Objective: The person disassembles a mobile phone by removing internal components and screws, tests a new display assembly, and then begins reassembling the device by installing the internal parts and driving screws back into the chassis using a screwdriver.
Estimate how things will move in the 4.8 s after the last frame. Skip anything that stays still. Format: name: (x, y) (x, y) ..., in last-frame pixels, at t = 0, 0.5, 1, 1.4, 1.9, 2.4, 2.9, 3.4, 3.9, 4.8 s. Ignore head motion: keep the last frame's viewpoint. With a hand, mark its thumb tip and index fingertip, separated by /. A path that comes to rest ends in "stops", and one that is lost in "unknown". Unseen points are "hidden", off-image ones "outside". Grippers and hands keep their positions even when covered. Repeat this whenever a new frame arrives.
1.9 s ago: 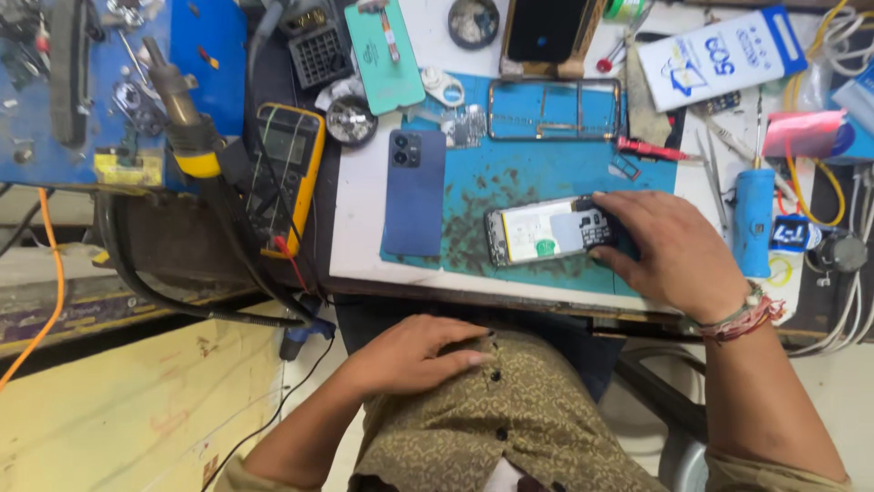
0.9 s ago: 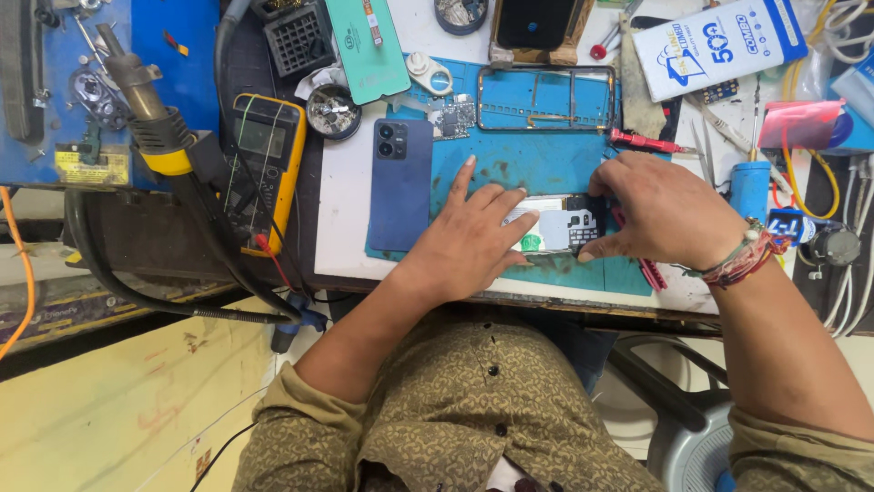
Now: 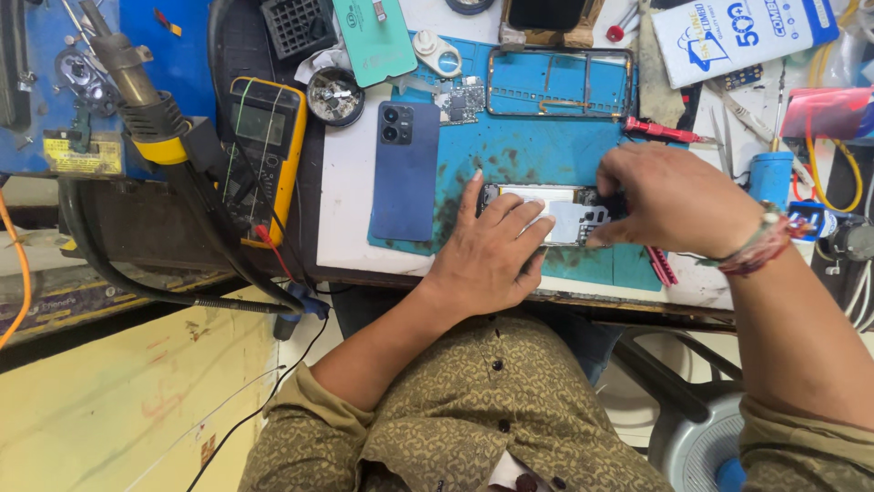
opened phone chassis with white battery: (552, 215) (549, 214) (554, 218) (555, 219) (573, 226) (566, 218) (569, 212) (566, 208) (563, 209) (569, 205)
black motherboard cover with gray sheet: (580, 220) (696, 171) stops
hollow dark phone midframe: (560, 85) (560, 85) (558, 86) (586, 114) (587, 237) (585, 219) (586, 207) (585, 198) (574, 198) (585, 189)
left hand: (537, 263)/(548, 220) (540, 265)/(549, 220) (540, 265)/(551, 214) (549, 254)/(553, 211) (556, 262)/(580, 184) (548, 257)/(555, 187) (568, 275)/(566, 189) (564, 273)/(563, 192) (556, 268)/(562, 193) (553, 256)/(562, 196)
right hand: (594, 244)/(612, 193) (702, 195)/(725, 181) (594, 125)/(597, 124) (647, 143)/(656, 138) (629, 184)/(625, 175) (605, 198)/(609, 184) (612, 192)/(614, 183) (612, 212)/(609, 190) (576, 233)/(580, 195) (562, 249)/(573, 217)

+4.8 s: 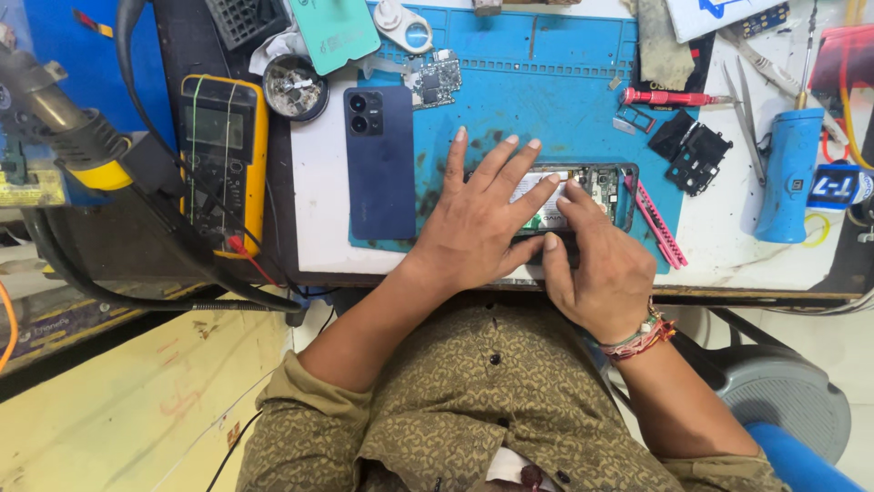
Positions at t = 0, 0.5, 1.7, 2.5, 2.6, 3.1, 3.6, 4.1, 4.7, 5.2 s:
metal tweezers: (746, 120) (746, 120) (746, 120) (746, 120) (746, 120) (746, 120) (746, 120) (746, 120) (746, 120) (701, 177)
right hand: (554, 236)/(565, 201) (544, 238)/(571, 182) (524, 244)/(569, 183) (515, 247)/(579, 177) (512, 248)/(580, 177) (514, 251)/(563, 192) (511, 249)/(569, 184) (510, 252)/(576, 181) (698, 142)/(702, 112) (793, 144)/(795, 120)

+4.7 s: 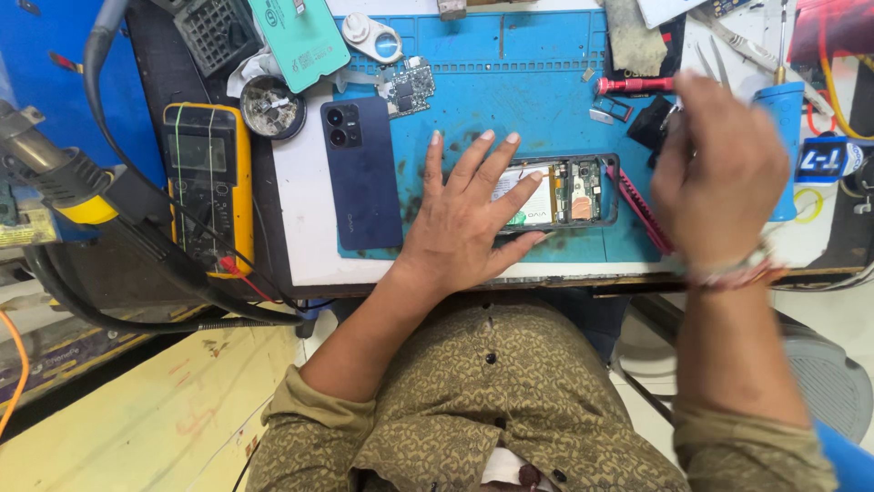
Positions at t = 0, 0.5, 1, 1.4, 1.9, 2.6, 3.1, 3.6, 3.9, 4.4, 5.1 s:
opened phone chassis with white battery: (539, 195) (538, 194) (538, 196) (538, 197) (538, 199) (538, 199) (539, 197) (538, 197) (535, 198) (533, 202) (523, 203)
hollow dark phone midframe: (542, 194) (545, 193) (545, 195) (545, 195) (545, 196) (546, 196) (547, 194) (546, 194) (543, 194) (543, 200) (555, 146)
metal tweezers: (714, 64) (666, 148) (634, 205) (553, 186) (550, 191) (552, 194) (555, 195) (556, 197) (614, 220) (726, 122) (726, 122)
right hand: (683, 127)/(684, 96) (789, 120)/(790, 95) (643, 207)/(651, 190) (570, 225)/(572, 209) (565, 223)/(566, 208) (566, 222)/(565, 209) (566, 223)/(564, 210) (567, 224)/(566, 212) (617, 220)/(630, 203) (666, 184)/(710, 160) (647, 201)/(678, 187)

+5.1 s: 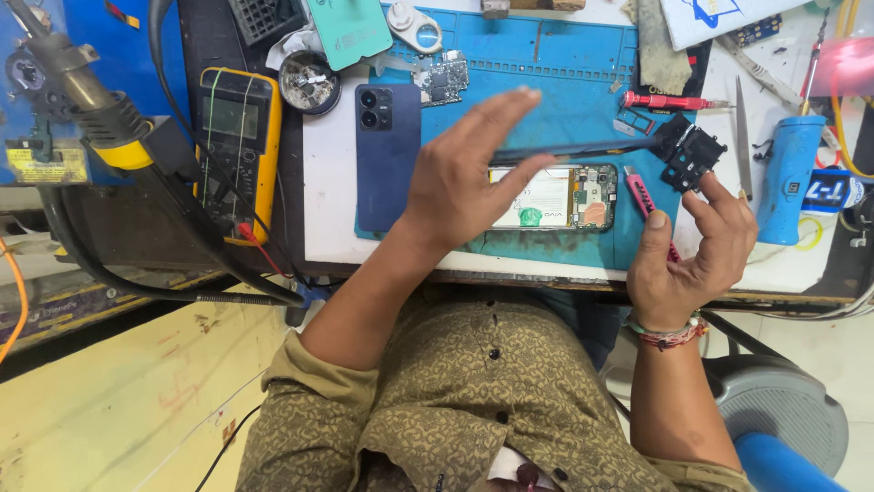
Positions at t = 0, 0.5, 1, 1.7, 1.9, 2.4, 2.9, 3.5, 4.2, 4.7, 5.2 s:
black motherboard cover with gray sheet: (687, 152) (687, 152) (687, 152) (687, 152) (687, 152) (692, 165) (598, 202) (577, 197) stops
hollow dark phone midframe: (574, 148) (564, 128) (553, 126) (553, 126) (553, 126) (553, 126) (553, 126) (553, 126) (553, 126) (564, 130) (541, 193)
left hand: (551, 166)/(534, 99) (536, 182)/(506, 90) (433, 157)/(404, 117) (452, 147)/(416, 180) (492, 219)/(465, 241) (509, 245)/(495, 242) (512, 246)/(500, 241) (512, 247)/(499, 240) (512, 242)/(501, 236) (482, 202)/(455, 158) (484, 232)/(474, 213)
right hand: (653, 209)/(683, 198) (663, 220)/(677, 203) (652, 218)/(668, 206) (654, 216)/(664, 218) (669, 207)/(685, 200) (705, 185)/(730, 168) (604, 231)/(610, 227) (588, 233)/(590, 220) (630, 167)/(643, 152) (636, 131)/(651, 104) (618, 225)/(613, 196)

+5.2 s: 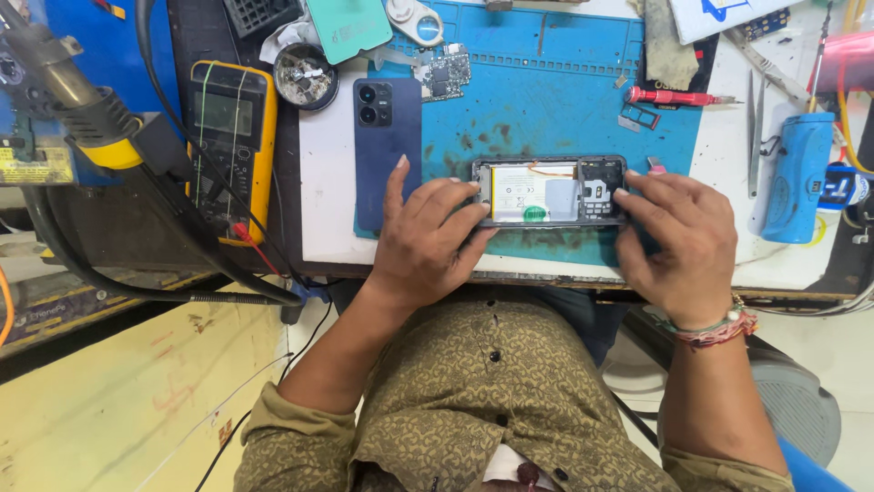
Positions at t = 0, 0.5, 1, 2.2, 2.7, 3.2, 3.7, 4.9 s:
opened phone chassis with white battery: (550, 193) (554, 189) (549, 188) (565, 201) (567, 201) (571, 198) (574, 194) (559, 224)
hollow dark phone midframe: (550, 191) (554, 187) (549, 188) (559, 199) (559, 198) (564, 195) (569, 190) (559, 218)
left hand: (490, 231)/(481, 212) (501, 235)/(487, 190) (506, 234)/(487, 142) (507, 238)/(507, 150) (508, 232)/(502, 146) (513, 226)/(496, 145) (535, 237)/(515, 140) (525, 223)/(539, 191)
right hand: (628, 224)/(624, 194) (612, 227)/(624, 197) (605, 226)/(616, 154) (620, 245)/(629, 168) (619, 245)/(626, 164) (617, 237)/(649, 163) (583, 236)/(635, 158) (600, 230)/(603, 202)

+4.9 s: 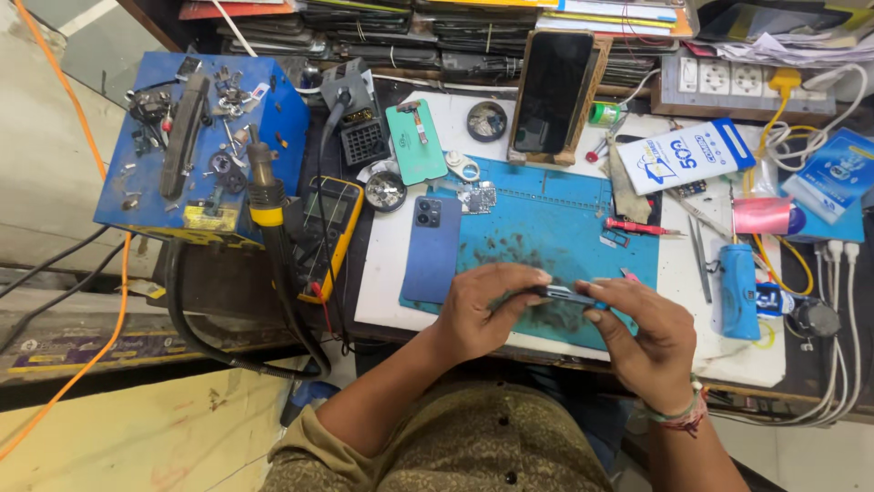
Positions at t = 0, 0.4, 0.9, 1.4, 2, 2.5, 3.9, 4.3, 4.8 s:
opened phone chassis with white battery: (560, 294) (554, 295) (559, 297) (550, 290) (527, 286) (538, 304) (542, 288) (576, 291) (552, 287)
hollow dark phone midframe: (560, 292) (554, 294) (559, 297) (550, 289) (527, 281) (538, 303) (542, 276) (576, 290) (552, 284)
left hand: (537, 302)/(545, 276) (536, 303)/(548, 278) (541, 306)/(551, 288) (536, 295)/(540, 277) (500, 280)/(497, 254) (515, 308)/(524, 293) (505, 287)/(502, 272) (553, 296)/(576, 267) (536, 291)/(547, 274)
right hand: (589, 311)/(588, 289) (572, 301)/(572, 282) (574, 300)/(576, 285) (565, 293)/(569, 273) (555, 307)/(561, 285) (576, 317)/(576, 299) (598, 298)/(611, 274) (588, 301)/(609, 272) (571, 299)/(595, 269)

